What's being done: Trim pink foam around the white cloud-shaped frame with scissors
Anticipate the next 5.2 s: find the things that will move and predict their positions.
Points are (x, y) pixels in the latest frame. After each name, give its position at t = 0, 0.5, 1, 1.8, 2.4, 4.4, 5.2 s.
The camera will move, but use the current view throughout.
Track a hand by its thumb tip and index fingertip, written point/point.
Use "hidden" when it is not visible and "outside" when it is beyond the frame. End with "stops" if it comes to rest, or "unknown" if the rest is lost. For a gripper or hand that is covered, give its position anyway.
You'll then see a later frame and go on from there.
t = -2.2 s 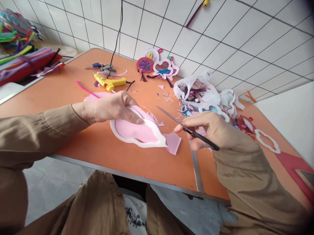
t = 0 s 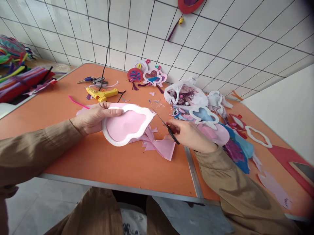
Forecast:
black-handled scissors: (168, 127) (172, 125) (175, 135) (166, 130) (171, 121) (170, 128) (166, 128)
left hand: (126, 111)/(125, 115) (127, 119)/(124, 121) (125, 124)/(117, 124) (130, 114)/(127, 117) (129, 114)/(127, 117) (129, 124)/(118, 128) (129, 123)/(114, 127)
right hand: (164, 135)/(165, 128) (165, 139)/(162, 127) (172, 152)/(163, 138) (166, 135)/(168, 131) (166, 129)/(165, 123) (170, 138)/(167, 134) (164, 136)/(159, 126)

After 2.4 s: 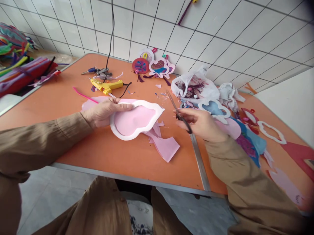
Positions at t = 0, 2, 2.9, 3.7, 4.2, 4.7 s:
black-handled scissors: (179, 114) (180, 120) (176, 120) stops
left hand: (136, 106)/(134, 109) (137, 115)/(125, 119) (136, 115)/(120, 119) (137, 116)/(127, 114) (135, 116)/(129, 117) (137, 118)/(133, 117)
right hand: (173, 122)/(172, 116) (180, 131)/(176, 127) (174, 129)/(168, 118) (173, 128)/(168, 120) (175, 126)/(169, 119) (183, 122)/(171, 122)

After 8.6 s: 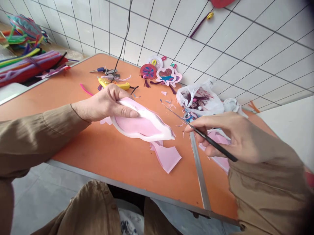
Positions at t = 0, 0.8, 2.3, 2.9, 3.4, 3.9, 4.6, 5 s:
white cloud-shaped frame with pink foam backing: (141, 123) (140, 119) (137, 112) (137, 118) (138, 123) (140, 130) (141, 131) (154, 105)
black-handled scissors: (195, 130) (190, 127) (185, 119) (176, 126) (180, 134) stops
left hand: (143, 117)/(133, 117) (139, 113)/(134, 113) (138, 103)/(133, 105) (140, 107)/(139, 108) (143, 115)/(137, 117) (148, 125)/(137, 125) (151, 130)/(141, 125) (127, 64)/(146, 100)
right hand: (192, 148)/(186, 131) (189, 146)/(181, 128) (184, 129)/(182, 120) (183, 135)/(183, 134) (167, 120)/(163, 111) (152, 125)/(151, 123) (150, 124)/(159, 133) (173, 100)/(176, 108)

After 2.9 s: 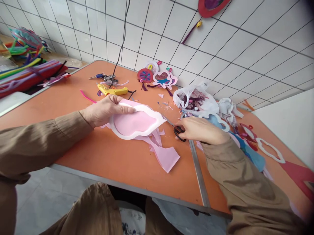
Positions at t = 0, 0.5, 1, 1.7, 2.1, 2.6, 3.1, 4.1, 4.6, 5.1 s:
white cloud-shaped frame with pink foam backing: (135, 121) (137, 126) (139, 132) (140, 133) (151, 108) (150, 106) (151, 106) (146, 110) stops
black-handled scissors: (174, 127) (181, 134) stops
left hand: (138, 111)/(137, 112) (141, 118)/(135, 120) (146, 127)/(136, 128) (149, 132)/(139, 127) (124, 74)/(144, 104) (148, 108)/(150, 105) (150, 105)/(149, 106) (140, 94)/(143, 101) (140, 92)/(143, 100) (143, 88)/(144, 96)
right hand: (181, 135)/(181, 135) (164, 122)/(160, 114) (150, 128)/(149, 125) (148, 127)/(156, 134) (168, 103)/(172, 111) (166, 103)/(169, 111) (166, 104)/(166, 111) (160, 112)/(161, 119) (158, 113)/(160, 121) (161, 110)/(164, 119)

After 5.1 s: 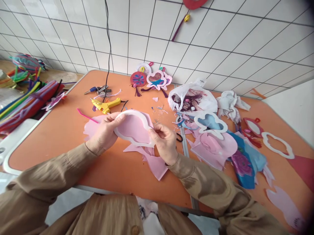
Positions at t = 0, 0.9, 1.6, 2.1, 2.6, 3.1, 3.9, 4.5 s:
black-handled scissors: (177, 135) (177, 135) (177, 135) (177, 135) hidden hidden (169, 135) (172, 130)
left hand: (126, 113)/(130, 116) (144, 115)/(136, 118) (144, 122)/(136, 122) (145, 124)/(138, 122) (144, 121)/(137, 124) (144, 125)/(137, 125) (143, 121)/(135, 122) (140, 121)/(133, 123)
right hand: (146, 128)/(151, 134) (148, 129)/(153, 136) (150, 128)/(154, 134) (150, 128)/(155, 135) (154, 125)/(157, 137) (151, 126)/(157, 136) (171, 136)/(167, 134) (172, 137)/(168, 127)

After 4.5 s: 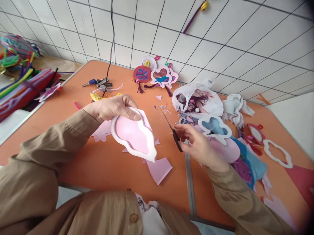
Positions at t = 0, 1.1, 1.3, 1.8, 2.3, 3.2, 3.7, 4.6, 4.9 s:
white cloud-shaped frame with pink foam backing: (133, 134) (128, 130) (127, 133) (124, 137) (123, 137) (128, 133) (126, 134) (124, 135) (143, 132)
black-handled scissors: (173, 131) (195, 118) (186, 120) (183, 125) (183, 124) (184, 123) (183, 123) (183, 123) (213, 106)
left hand: (143, 123)/(135, 124) (141, 138)/(139, 123) (142, 142)/(140, 135) (138, 144)/(143, 140) (140, 149)/(138, 143) (150, 128)/(156, 118) (141, 139)/(145, 128) (133, 140)/(140, 134) (159, 132)/(154, 126)
right hand: (175, 140)/(171, 128) (209, 108)/(193, 108) (194, 111)/(171, 120) (194, 113)/(173, 125) unknown

